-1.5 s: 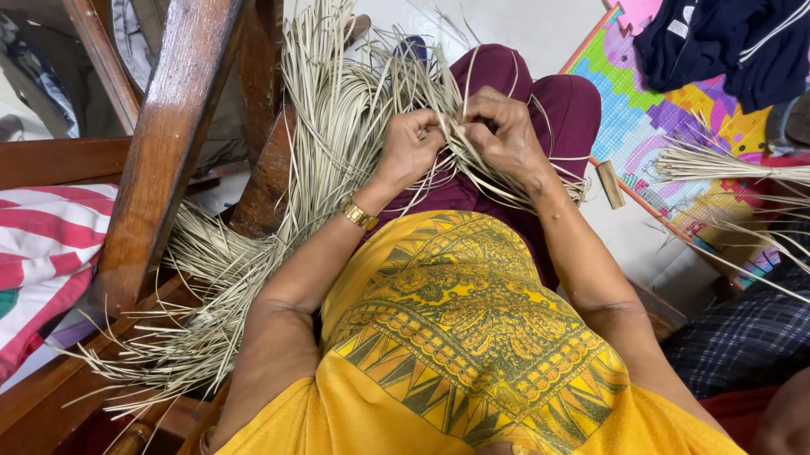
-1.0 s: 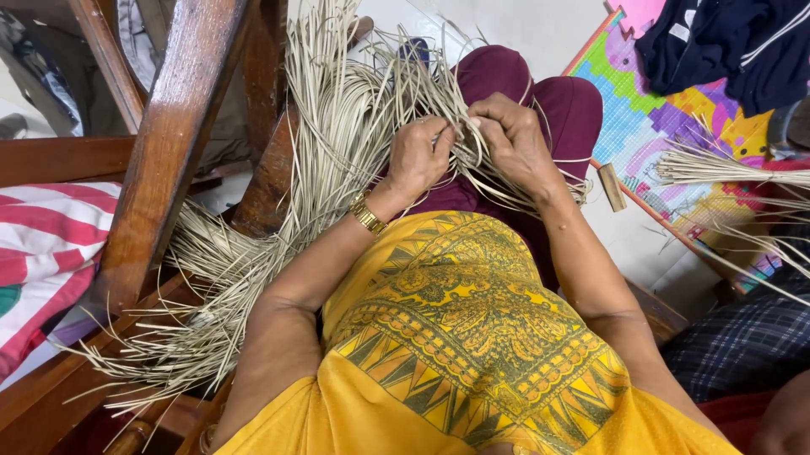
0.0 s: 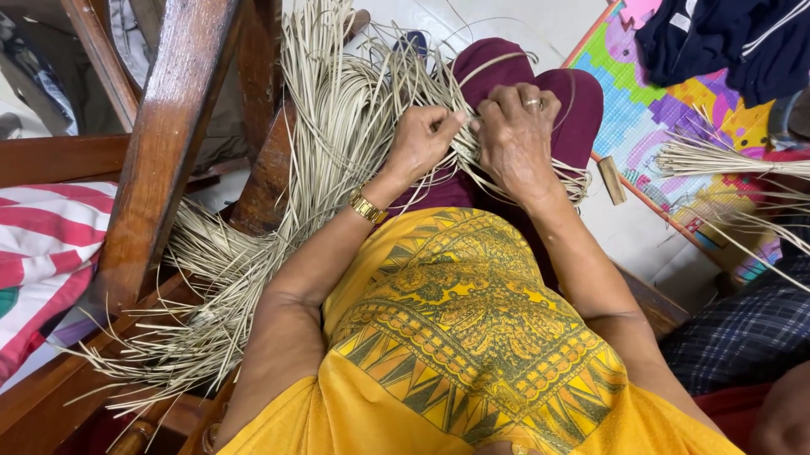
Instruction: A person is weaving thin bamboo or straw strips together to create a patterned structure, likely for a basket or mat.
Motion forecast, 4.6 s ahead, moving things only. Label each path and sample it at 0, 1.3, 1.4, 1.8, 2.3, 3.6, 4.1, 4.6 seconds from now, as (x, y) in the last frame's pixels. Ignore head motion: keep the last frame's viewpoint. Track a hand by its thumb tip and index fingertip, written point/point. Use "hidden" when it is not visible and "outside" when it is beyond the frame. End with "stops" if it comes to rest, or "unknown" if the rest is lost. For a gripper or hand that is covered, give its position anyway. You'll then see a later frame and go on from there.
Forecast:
single straw strip: hidden hidden hidden hidden hidden outside (540, 113) (490, 134)
left hand: (458, 117)/(449, 140) outside outside (467, 135)/(472, 120) (469, 136)/(472, 121) (458, 122)/(470, 93) (446, 139)/(456, 152) (459, 138)/(469, 139)
right hand: (472, 118)/(480, 113) (447, 171)/(454, 185) (445, 172)/(450, 183) (457, 183)/(478, 199) (625, 198)/(625, 198) outside (657, 90)/(653, 92) (524, 129)/(507, 117)

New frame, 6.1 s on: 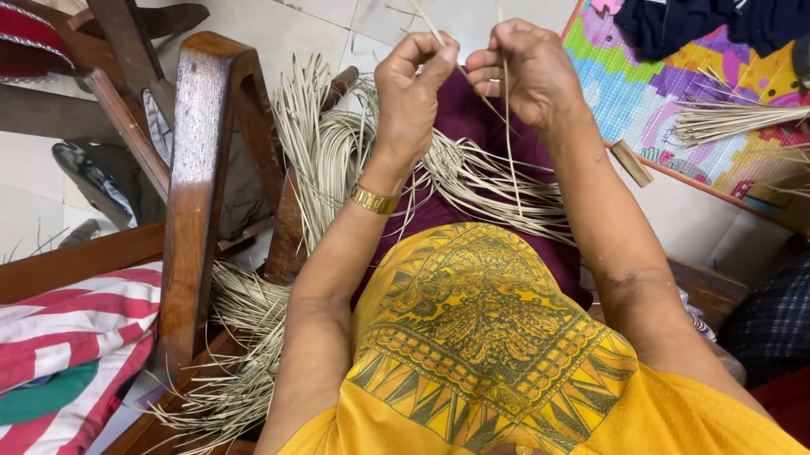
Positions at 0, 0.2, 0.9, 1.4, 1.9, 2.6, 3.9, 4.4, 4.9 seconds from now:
single straw strip: (463, 71) (460, 67) (445, 73) (467, 88) (466, 89) (467, 98) (478, 95) (433, 117) (453, 134)
left hand: (456, 56)/(453, 57) (459, 64)/(460, 61) (321, 76)/(338, 74) (418, 143)/(415, 142) (426, 155)/(426, 159) (424, 163)/(433, 160) (425, 166)/(434, 163) (429, 158)/(442, 165) (435, 151)/(437, 159)
right hand: (504, 24)/(494, 41) (468, 54)/(460, 68) (591, 18)/outside (440, 152)/(441, 142) (441, 162)/(431, 135) (438, 160)/(432, 163) (439, 146)/(436, 147) (460, 174)/(460, 183) (480, 133)/(462, 161)

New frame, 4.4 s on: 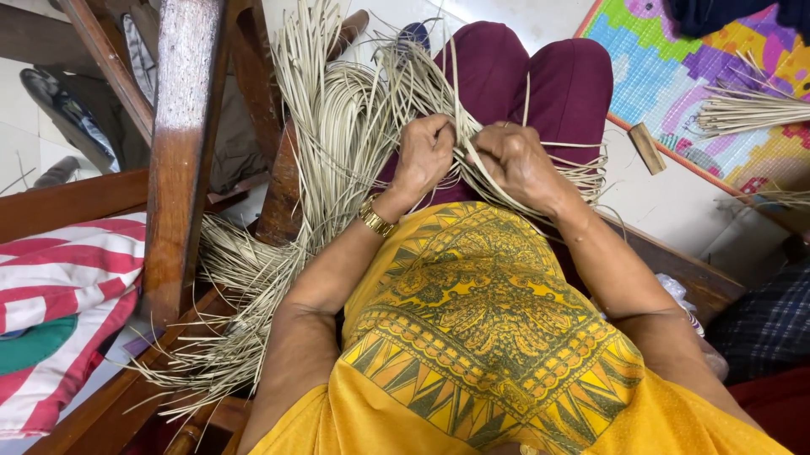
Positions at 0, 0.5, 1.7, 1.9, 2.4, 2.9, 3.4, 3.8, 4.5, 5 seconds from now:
partly woven straw piece: (463, 142) (463, 138) (437, 136) (438, 140) (442, 143) (441, 144) (438, 143) (440, 144) (430, 149) (426, 149)
single straw strip: (456, 86) (482, 110) hidden hidden hidden hidden hidden hidden hidden hidden
left hand: (445, 130)/(458, 139) (453, 124)/(454, 133) (358, 36)/(359, 17) (428, 131)/(434, 127) (434, 130)/(448, 135) (439, 134)/(443, 142) (437, 129)/(444, 130) (434, 127)/(435, 132) (422, 143)/(420, 149) (427, 122)/(417, 130)
right hand: (478, 153)/(476, 163) (513, 113)/(487, 142) (449, 137)/(451, 132) (452, 126)/(453, 115) (455, 138)/(448, 127) (443, 124)/(444, 124) (451, 137)/(451, 141) (449, 152)/(446, 156) (443, 144)/(425, 128) (442, 133)/(427, 122)

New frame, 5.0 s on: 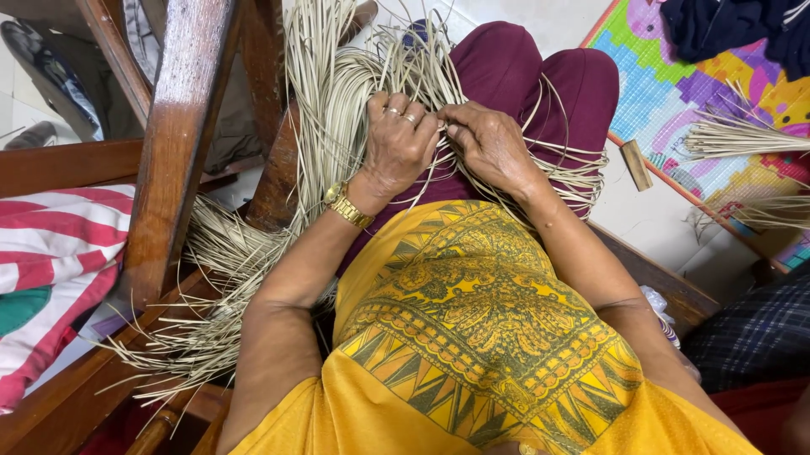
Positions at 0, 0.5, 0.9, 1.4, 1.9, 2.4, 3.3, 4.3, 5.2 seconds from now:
partly woven straw piece: (443, 142) (444, 141) (443, 141) (446, 141) (454, 141) (462, 135) (467, 150) (482, 115) (475, 106)
left hand: (439, 117)/(429, 123) (436, 125)/(434, 133) (434, 124)/(439, 126) (437, 130)/(440, 126) (441, 131)/(449, 129) (446, 124)/(453, 131) (461, 131)/(448, 152) (475, 107)/(479, 103) (464, 84)/(469, 95)
right hand: (453, 129)/(439, 116) (453, 127)/(438, 120) (454, 128)/(439, 118) (454, 128)/(439, 120) (457, 126)/(457, 122) (531, 130)/(530, 133) (470, 148)/(477, 160) (546, 70)/(476, 88) (672, 55)/(667, 77)

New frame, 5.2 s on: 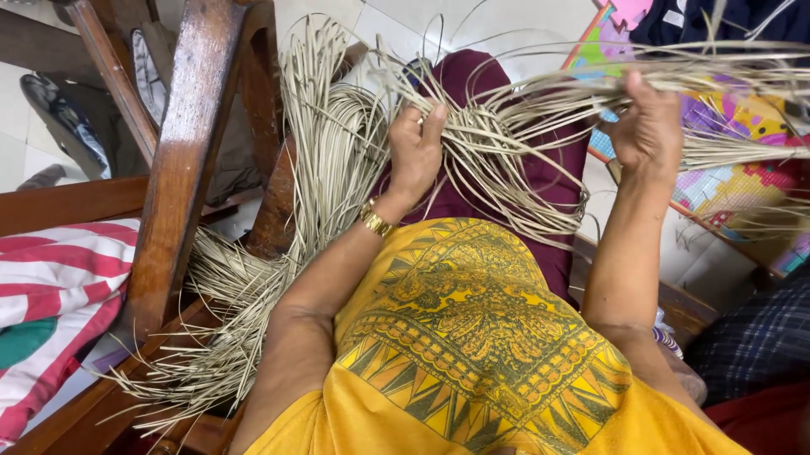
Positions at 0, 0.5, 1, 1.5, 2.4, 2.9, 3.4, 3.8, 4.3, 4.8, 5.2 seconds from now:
partly woven straw piece: (456, 124) (461, 120) (456, 123) (462, 134) (467, 136) (456, 140) (451, 133) (466, 149) stops
left hand: (444, 105)/(450, 115) (446, 102)/(445, 117) (452, 167)/(432, 109) (445, 125)/(440, 134) (474, 130)/(447, 128) outside/(452, 15) unknown
right hand: (635, 68)/(634, 88) (485, 116)/(515, 66) (462, 122)/(478, 84) (457, 150)/(463, 141) (459, 149)/(463, 148) (462, 154)/(463, 157) (455, 143)/(463, 147) (450, 129)/(470, 109) (461, 104)/(469, 94) (509, 134)/(475, 76) (561, 216)/(534, 129)

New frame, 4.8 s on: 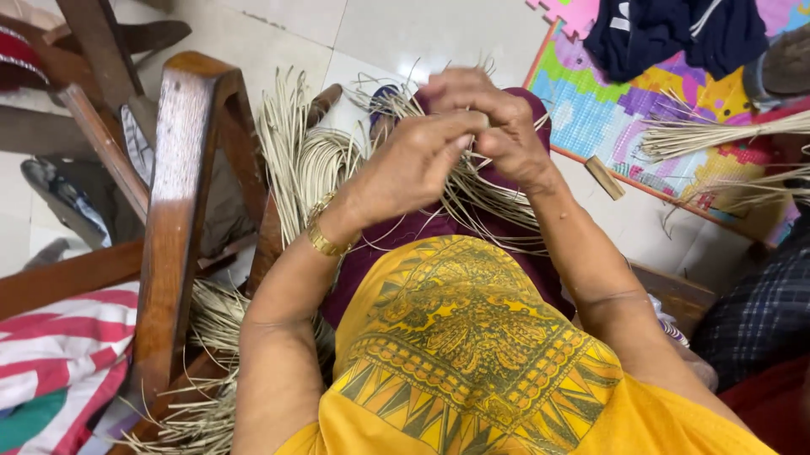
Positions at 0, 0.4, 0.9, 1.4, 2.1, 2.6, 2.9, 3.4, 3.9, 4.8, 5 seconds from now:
partly woven straw piece: (458, 172) (458, 172) (458, 172) (458, 172) (458, 172) (458, 172) (458, 172) (458, 172) (458, 172) (432, 162) (429, 162)
single straw strip: hidden hidden (510, 77) (455, 148) (543, 131) (500, 58) (595, 63) (483, 102) (451, 102) hidden hidden
left hand: (455, 135)/(478, 132) (503, 166)/(545, 144) (359, 138)/(374, 149) (417, 152)/(434, 158) (444, 74)/(447, 72) (505, 86)/(511, 95) (367, 94)/(373, 102) (453, 106)/(462, 64) (405, 127)/(401, 146) (421, 152)/(430, 149) (416, 153)/(430, 152)
right hand: (475, 144)/(439, 98) (534, 212)/(497, 137) (713, 16)/(713, 6) (505, 111)/(482, 113) (564, 46)/(557, 56) (545, 26)/(534, 29) (688, 18)/(701, 23) (506, 110)/(503, 108) (579, 46)/(570, 48) (439, 151)/(438, 153) (440, 148)/(436, 155)

